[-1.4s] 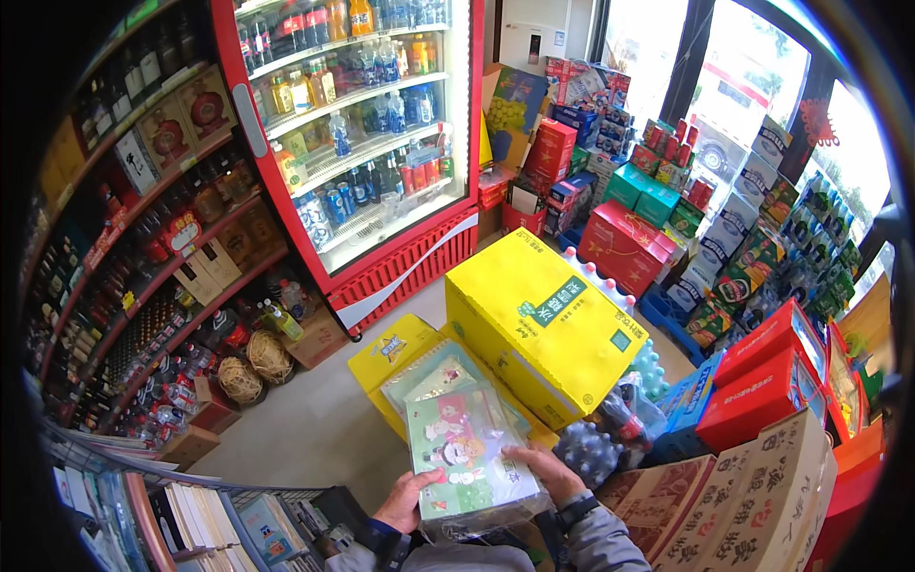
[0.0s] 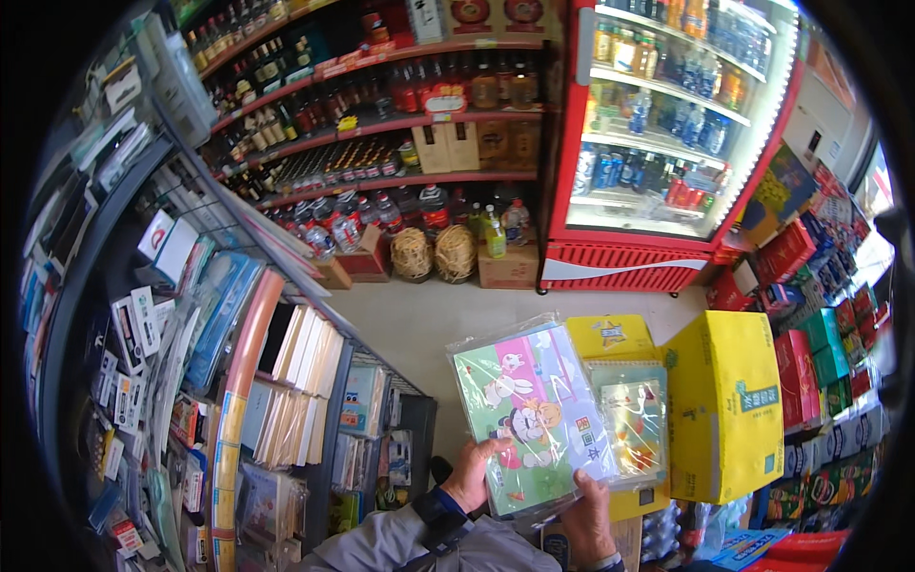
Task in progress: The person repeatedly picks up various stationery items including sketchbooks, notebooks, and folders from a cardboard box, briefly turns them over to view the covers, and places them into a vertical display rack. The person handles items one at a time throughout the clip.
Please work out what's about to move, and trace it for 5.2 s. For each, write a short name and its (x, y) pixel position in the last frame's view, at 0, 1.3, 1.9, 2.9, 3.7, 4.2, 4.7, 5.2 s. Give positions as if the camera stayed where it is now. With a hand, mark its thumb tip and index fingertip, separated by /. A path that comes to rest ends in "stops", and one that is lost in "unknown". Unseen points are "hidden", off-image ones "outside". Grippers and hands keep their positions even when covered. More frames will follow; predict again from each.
green and pink rabbit sketchbook pack: (532, 418) (378, 414) (372, 395) (361, 397) stops
colorful spiral sketchbook: (631, 426) (631, 426) (631, 426) (631, 426) (627, 428) (613, 442) (594, 454) (528, 448)
left hand: (504, 441)/(513, 429) (357, 429)/(367, 423) (365, 462)/(367, 451) (397, 436)/(405, 430) (563, 470)/(567, 463) (571, 462)/(573, 456) (545, 464)/(554, 457) (490, 452)/(500, 438)
right hand: (582, 475)/(578, 449) (393, 419)/(389, 414) (356, 406)/(354, 397) (413, 419)/(416, 415) (637, 459)/(653, 448) (611, 482)/(631, 472) (598, 487)/(593, 473) (554, 484)/(547, 470)

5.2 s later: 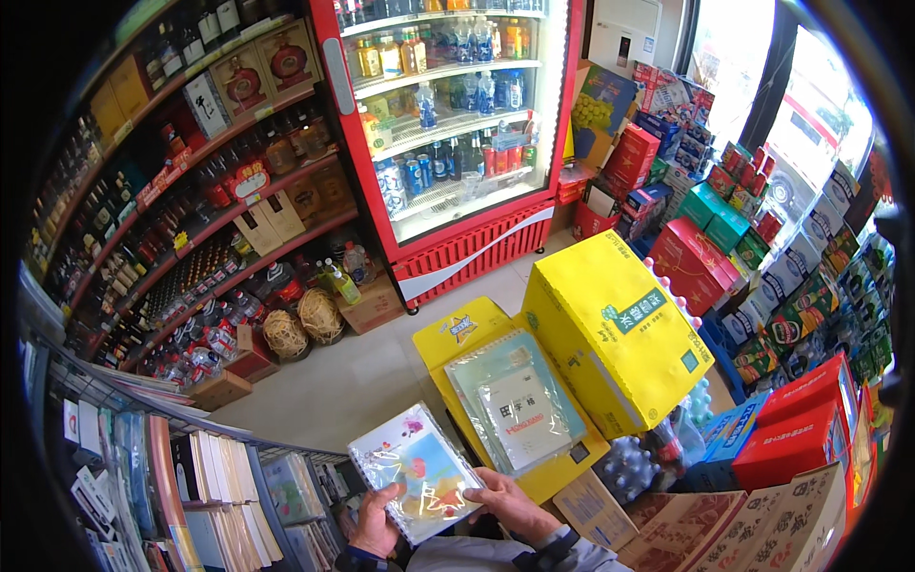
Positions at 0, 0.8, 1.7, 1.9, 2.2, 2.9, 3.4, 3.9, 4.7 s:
colorful spiral sketchbook: (416, 472) (392, 479) (337, 490) (338, 491) (338, 495) (377, 526) (365, 520) (325, 498) (287, 482)
left hand: (394, 488)/(402, 470) (381, 497)/(387, 476) (337, 510)/(346, 496) (340, 511)/(348, 497) (341, 514)/(349, 500) (379, 544)/(385, 531) (366, 542)/(374, 529) (330, 540)/(343, 531) (345, 567)/(349, 559)
right hand: (466, 490)/(458, 479) (448, 495)/(437, 483) (379, 499)/(374, 492) (379, 500)/(375, 491) (382, 502)/(374, 491) (419, 527)/(409, 518) (403, 525)/(394, 515) (357, 503)/(350, 493) (294, 495)/(292, 494)

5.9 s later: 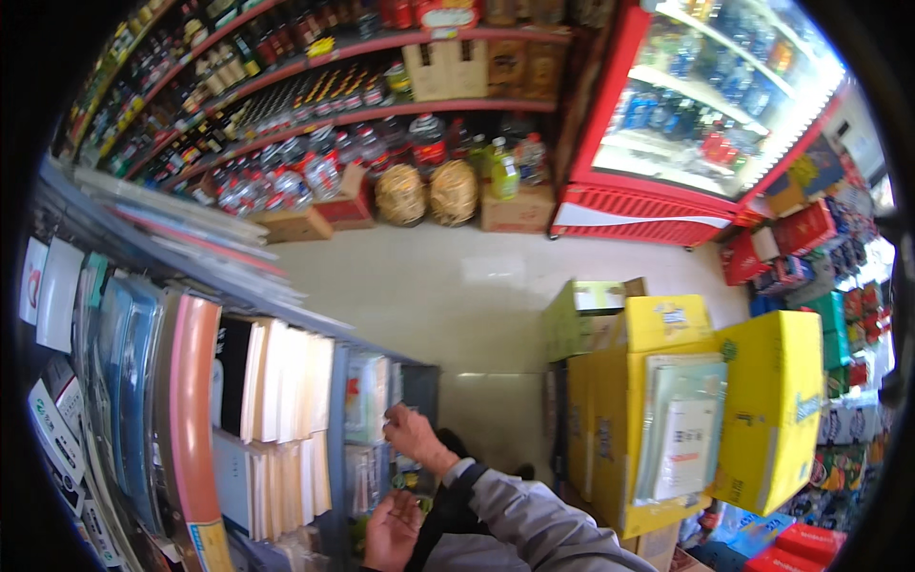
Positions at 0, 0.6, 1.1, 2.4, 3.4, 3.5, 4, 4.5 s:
stack of blue, green and white wrapped notebooks: (682, 428) (682, 428) (665, 421) (678, 452) (657, 459) (646, 457) (568, 484) (510, 474)
left hand: (385, 500)/(394, 494) (584, 479)/(587, 468) (615, 470)/(613, 460) (647, 473)/(641, 459) (612, 491)/(595, 436) (605, 496)/(587, 440) (529, 502)/(521, 469) (460, 489)/(458, 461)
right hand: (383, 426)/(389, 417) (676, 458)/(693, 443) (675, 454)/(694, 443) (694, 507)/(681, 483) (694, 527)/(682, 480) (686, 525)/(674, 477) (632, 517)/(622, 478) (573, 495)/(561, 466)

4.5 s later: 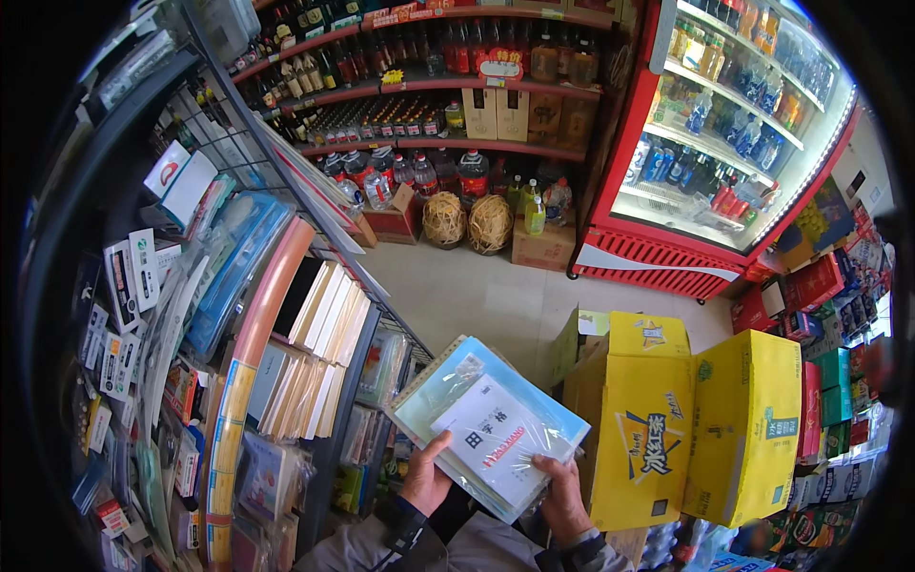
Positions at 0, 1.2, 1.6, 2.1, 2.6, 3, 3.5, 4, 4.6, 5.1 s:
stack of blue, green and white wrapped notebooks: (489, 428) (400, 376) (383, 370) stops
left hand: (446, 436)/(450, 419) (366, 406)/(371, 401) (370, 433)/(375, 428) (369, 442)/(375, 438) (377, 449)/(381, 447) (379, 451)/(384, 449) (383, 451)/(388, 450) (379, 460)/(384, 457) (368, 468)/(373, 465) (340, 506)/(347, 505)
right hand: (539, 459)/(535, 439) (417, 379)/(413, 371) (376, 368)/(373, 365) (373, 363)/(371, 359) (371, 359)/(370, 353) (368, 379)/(391, 378) (369, 380)/(394, 373) (371, 399)/(368, 389) (402, 454)/(406, 449) (462, 495)/(466, 494)

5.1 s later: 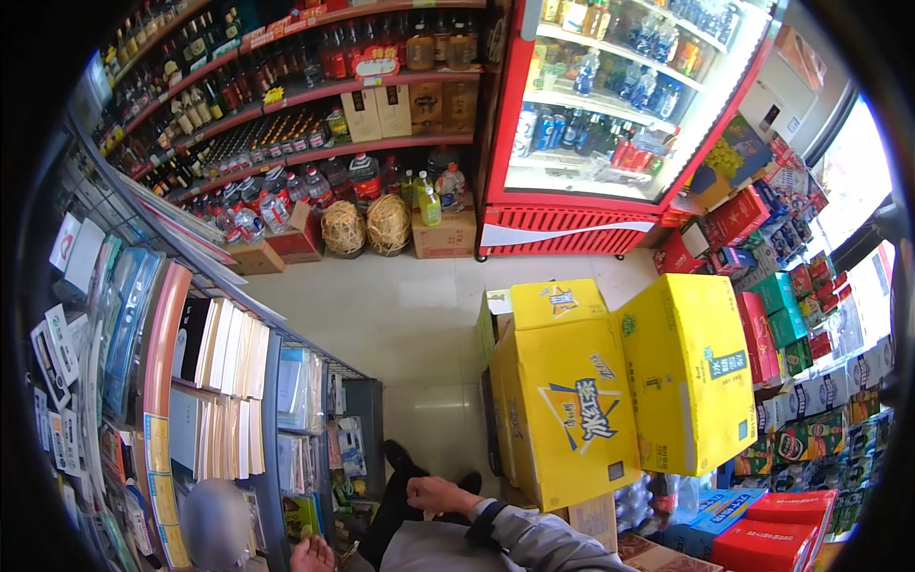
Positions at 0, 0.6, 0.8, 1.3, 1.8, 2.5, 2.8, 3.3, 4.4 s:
white Hong Xiang exercise book pack: (296, 463) (296, 463) (296, 463) (296, 463) (292, 461) (294, 470) (299, 471) (339, 488) (409, 512)
left hand: (301, 539)/(306, 536) outside outside outside (306, 551)/(310, 544) (291, 512)/(301, 507) (302, 500)/(304, 494) (315, 498)/(329, 485) (400, 523)/(406, 470)
right hand: (410, 502)/(414, 500) (407, 510)/(414, 514) (372, 509)/(380, 514) (297, 456)/(312, 442) (288, 458)/(300, 445) (298, 472)/(297, 469) (309, 475)/(309, 471) (365, 495)/(361, 484) (484, 509)/(475, 484)

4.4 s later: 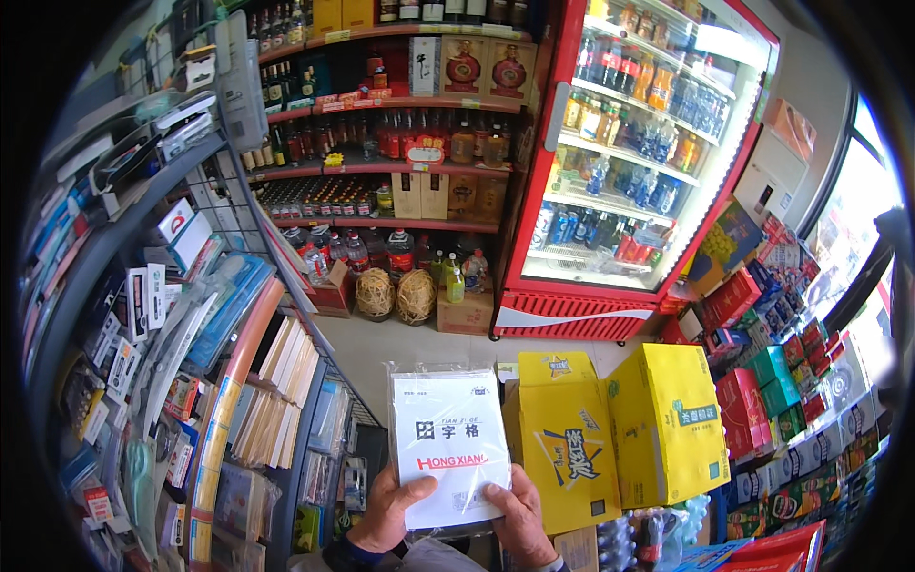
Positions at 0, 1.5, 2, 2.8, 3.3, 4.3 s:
white Hong Xiang exercise book pack: (449, 448) (424, 447) (427, 450) (572, 427) (577, 427) (582, 428)
left hand: (430, 480)/(435, 454) (358, 416)/(386, 412) (389, 437)/(402, 421) (380, 482)/(390, 479) (355, 500)/(364, 497) (300, 501)/(313, 492)
right hand: (490, 485)/(483, 472) (499, 485)/(468, 467) (477, 484)/(473, 478) (570, 446)/(574, 437) (586, 449)/(586, 442) (485, 507)/(484, 506)

